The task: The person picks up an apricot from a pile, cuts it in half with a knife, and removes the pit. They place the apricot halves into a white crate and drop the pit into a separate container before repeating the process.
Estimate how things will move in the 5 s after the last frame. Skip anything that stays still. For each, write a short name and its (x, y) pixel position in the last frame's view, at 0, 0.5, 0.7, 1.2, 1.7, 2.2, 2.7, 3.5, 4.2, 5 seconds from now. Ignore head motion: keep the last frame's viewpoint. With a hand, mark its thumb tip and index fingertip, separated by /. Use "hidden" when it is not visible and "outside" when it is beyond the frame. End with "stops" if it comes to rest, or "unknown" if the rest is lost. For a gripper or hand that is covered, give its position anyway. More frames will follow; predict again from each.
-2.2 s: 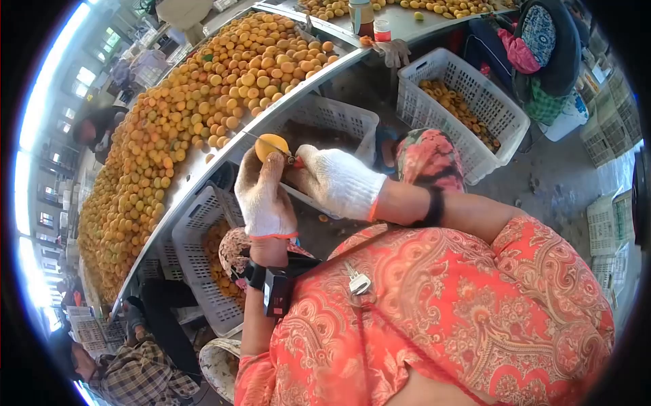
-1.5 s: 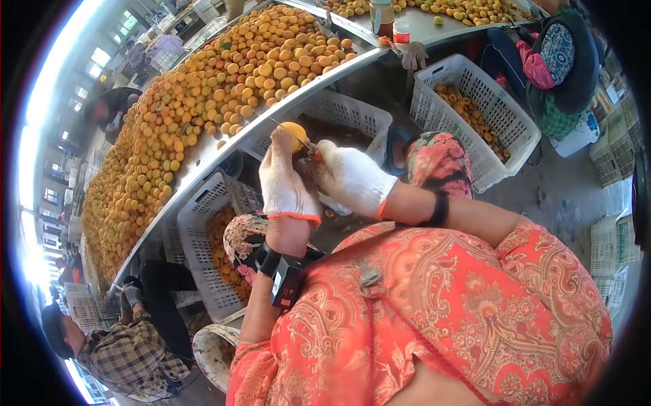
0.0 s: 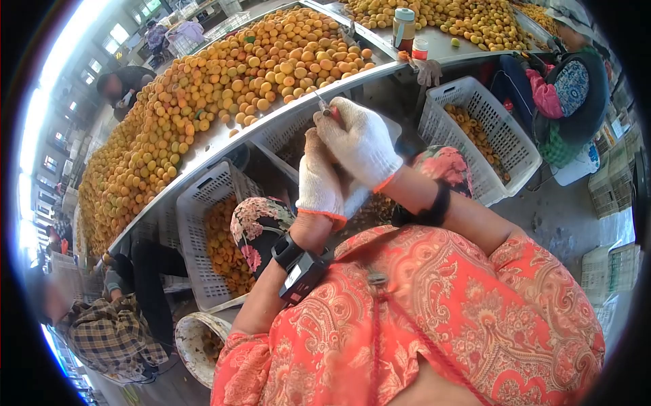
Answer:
red-handled pitting knife: (328, 109) (314, 143) (357, 98) (365, 98) (340, 123) (398, 86) (395, 102) (390, 115) (383, 123) (408, 111)
apricot: (323, 137) (321, 163) (311, 155) (326, 163) (332, 171) (319, 160) (326, 168) (337, 177) (343, 183) (331, 174)
left hand: (306, 127)/(334, 118) (307, 145)/(338, 160) (296, 135)/(328, 155) (308, 137)/(339, 143) (327, 151)/(336, 141) (320, 152)/(327, 132) (332, 162)/(334, 146) (344, 173)/(346, 160) (352, 177)/(357, 172) (337, 168)/(342, 155)
right hand: (317, 122)/(329, 122) (313, 158)/(319, 147) (340, 105)/(342, 122) (345, 105)/(345, 117) (327, 137)/(331, 131) (375, 83)/(367, 98) (364, 105)/(362, 116) (352, 130)/(352, 146) (347, 142)/(348, 151) (361, 118)/(361, 134)

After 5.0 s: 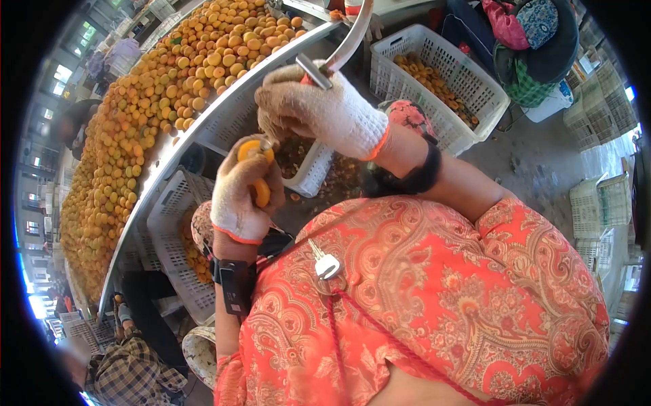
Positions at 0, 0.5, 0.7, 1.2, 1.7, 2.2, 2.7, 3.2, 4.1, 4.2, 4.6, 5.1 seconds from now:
red-handled pitting knife: (318, 73) (305, 99) (298, 93) (316, 71) (323, 81) (330, 70) (313, 86) (323, 85) (332, 91) (330, 89) (326, 89) (340, 86)
apricot: (256, 167) (255, 170) (264, 176) (259, 175) (262, 142) (249, 134) (200, 169) (170, 215) hidden hidden hidden hidden
left hand: (260, 160)/(265, 142) (260, 161)/(267, 145) (275, 171)/(280, 158) (266, 173)/(274, 149) (279, 142)/(273, 128) (241, 106)/(253, 121) (192, 154)/(205, 146) (165, 205)/(169, 200) (202, 92)/(208, 92) (207, 91)/(211, 89) (210, 73)/(209, 65) (223, 80)/(214, 82)
right hand: (261, 100)/(267, 118) (253, 121)/(257, 129) (253, 132)/(260, 142) (278, 81)/(282, 108) (291, 75)/(288, 88) (305, 60)/(298, 75) (287, 83)/(287, 96) (295, 82)/(293, 98) (311, 84)/(312, 95) (311, 86)/(311, 97) (310, 87)/(310, 98) (323, 85)/(325, 95)

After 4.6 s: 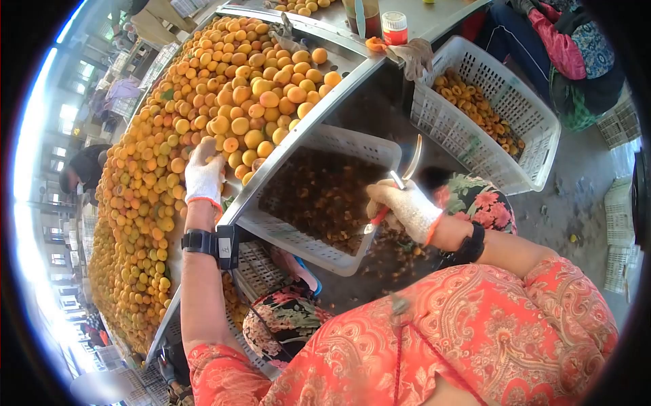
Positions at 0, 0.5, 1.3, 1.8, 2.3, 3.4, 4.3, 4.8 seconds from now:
red-handled pitting knife: (395, 190) (408, 178) (354, 272) (328, 360) (316, 335) (305, 295) (264, 303) (261, 292)
apricot: hidden (220, 150) (257, 308) (274, 372) (262, 340) (272, 293) (292, 321) (292, 306)
left hand: (219, 156)/(214, 141) (238, 152)/(227, 153) (266, 334)/(234, 278) (276, 386)/(268, 352) (246, 350)/(260, 330) (261, 303)/(278, 283) (282, 334)/(279, 304) (280, 313)/(282, 287)
right hand: (371, 187)/(374, 205) (386, 177)/(391, 194) (366, 290)/(362, 282) (338, 378)/(345, 354) (317, 351)/(323, 332) (310, 311)/(319, 293) (271, 319)/(281, 302) (265, 308)/(272, 291)

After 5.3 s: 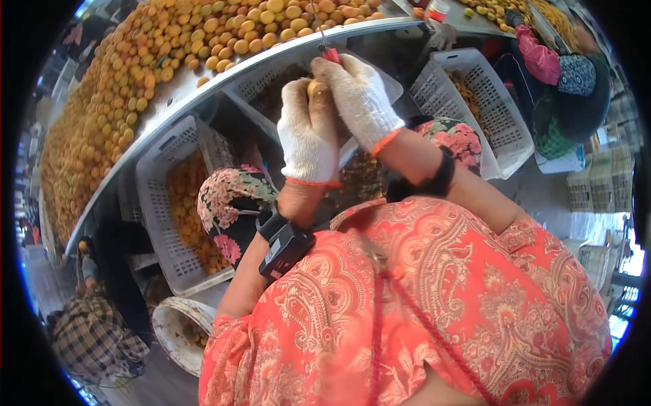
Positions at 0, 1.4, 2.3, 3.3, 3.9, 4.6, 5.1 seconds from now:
red-handled pitting knife: (328, 51) (386, 53) (464, 43) (414, 54) (352, 67) (359, 74) (352, 80)
apricot: (316, 90) (333, 106) (370, 127) (361, 89) (338, 88) hidden hidden
left hand: (316, 85)/(319, 84) (314, 84)/(348, 103) (364, 87)/(381, 109) (359, 93)/(354, 81) (357, 88)/(355, 86) (149, 146)/(138, 150) (208, 83)/(205, 82)
right hand: (320, 62)/(318, 75) (379, 68)/(371, 73) (428, 29)/(434, 57) (392, 42)/(402, 62) (344, 79)/(343, 80) (353, 85)/(356, 88) (349, 89)/(353, 95)

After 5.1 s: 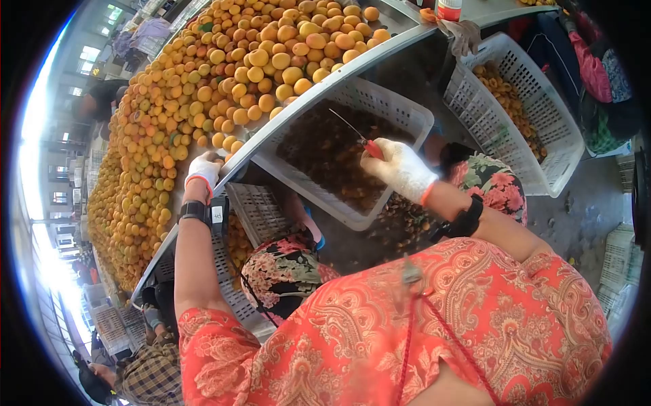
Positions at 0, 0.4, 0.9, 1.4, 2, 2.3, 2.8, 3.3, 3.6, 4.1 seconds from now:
red-handled pitting knife: (366, 144) (342, 163) (348, 234) (356, 260) (361, 254) (355, 247) (349, 235) (355, 233) (357, 215) (346, 218)
apricot: (216, 158) (243, 164) (288, 224) (288, 252) (303, 252) (305, 248) (301, 234) (316, 210) (323, 195) (313, 198)
left hand: (221, 163)/(219, 160) (242, 171)/(241, 144) (300, 240)/(281, 194) (299, 267)/(274, 223) (314, 264)/(284, 231) (303, 257)/(281, 212) (292, 251)/(315, 208) (289, 218)/(325, 198) (293, 208)/(320, 188) (286, 199)/(318, 195)
right hand: (364, 161)/(372, 160) (343, 185)/(348, 186) (349, 257)/(361, 250) (355, 286)/(369, 277) (359, 280)/(373, 267) (353, 272)/(365, 257) (352, 261)/(364, 236) (354, 264)/(367, 236) (356, 244)/(368, 222) (353, 245)/(360, 221)

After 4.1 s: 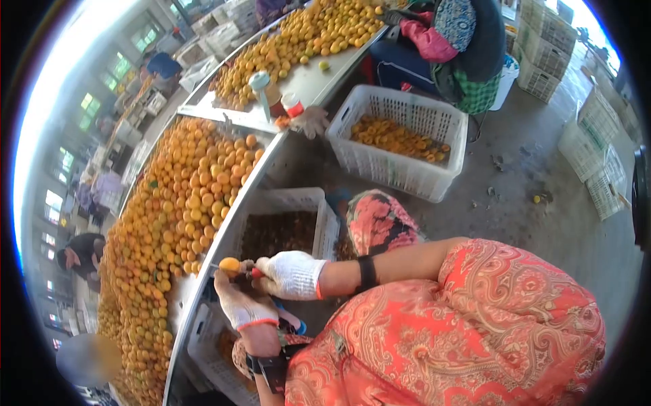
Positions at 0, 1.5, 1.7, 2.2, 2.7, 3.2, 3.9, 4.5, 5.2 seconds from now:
red-handled pitting knife: (250, 271) (227, 261) (228, 257) (216, 257) (220, 285) (217, 263) (235, 298) (228, 265) (234, 255)
apricot: (230, 266) (243, 292) (242, 284) (231, 282) (251, 295) (234, 281) (257, 310) (245, 288) (240, 303)
left hand: (216, 269)/(232, 264) (241, 289)/(251, 283) (241, 287)/(254, 279) (218, 284)/(234, 262) (229, 288)/(252, 262) (220, 285)/(236, 267) (241, 292)/(263, 300) (226, 283)/(249, 280) (218, 302)/(250, 297)
right hand: (259, 284)/(263, 272) (222, 279)/(239, 272) (224, 276)/(238, 274) (215, 272)/(230, 270) (228, 295)/(234, 283) (217, 276)/(228, 274) (239, 305)/(245, 297) (229, 280)/(242, 278) (229, 278)/(247, 272)

